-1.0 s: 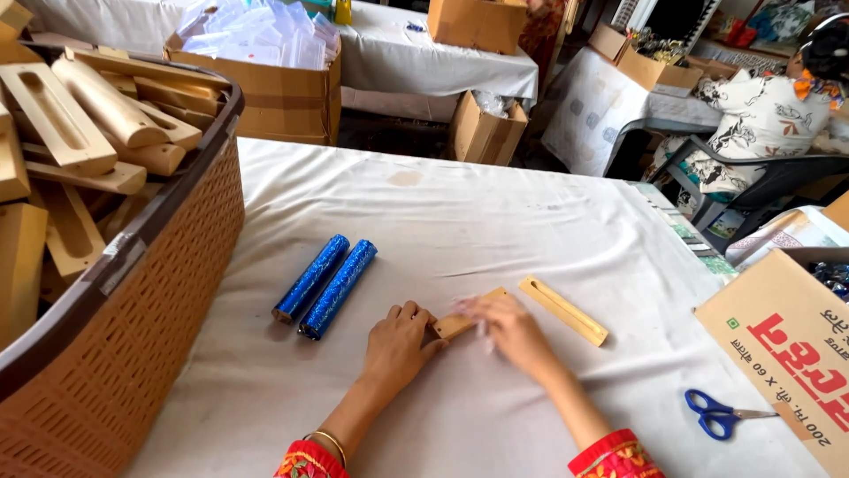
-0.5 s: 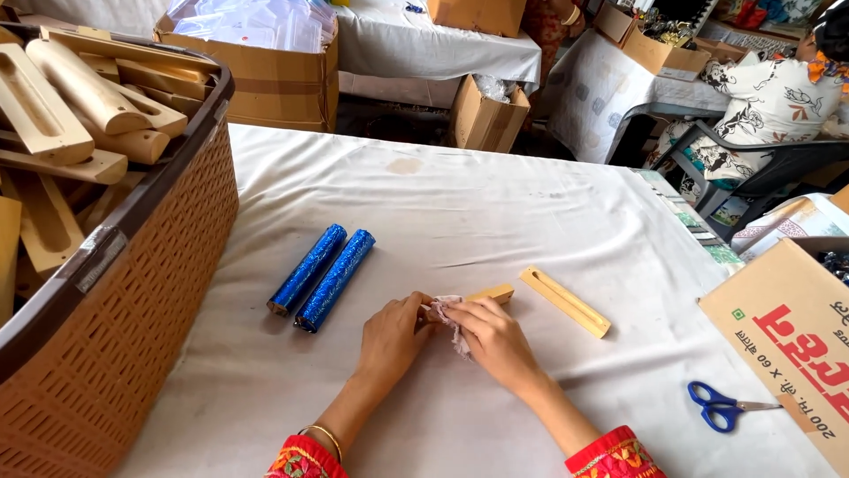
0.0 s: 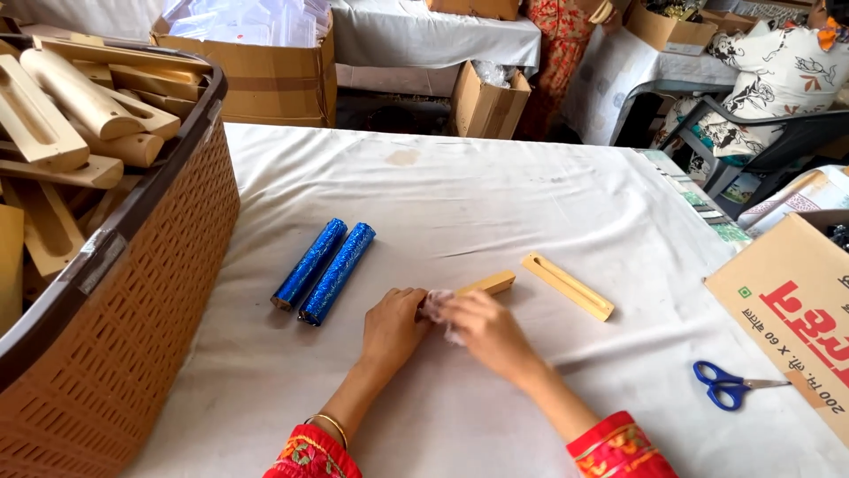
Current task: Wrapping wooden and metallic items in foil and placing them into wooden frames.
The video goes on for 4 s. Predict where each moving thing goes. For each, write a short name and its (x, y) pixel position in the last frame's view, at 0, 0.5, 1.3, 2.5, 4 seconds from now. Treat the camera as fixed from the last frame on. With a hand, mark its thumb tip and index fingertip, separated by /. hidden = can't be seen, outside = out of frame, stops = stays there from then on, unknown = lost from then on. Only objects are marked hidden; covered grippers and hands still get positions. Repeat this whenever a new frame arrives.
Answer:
small pale pink cloth: (440, 312) (445, 314) (506, 285) (495, 293) (456, 316)
left hand: (435, 318)/(429, 304) (436, 317)/(430, 306) (441, 316)/(431, 304) (451, 333)/(432, 283) (454, 330)/(437, 286)
right hand: (459, 325)/(449, 307) (454, 330)/(444, 315) (518, 283)/(505, 274) (506, 294)/(486, 283) (464, 315)/(458, 309)

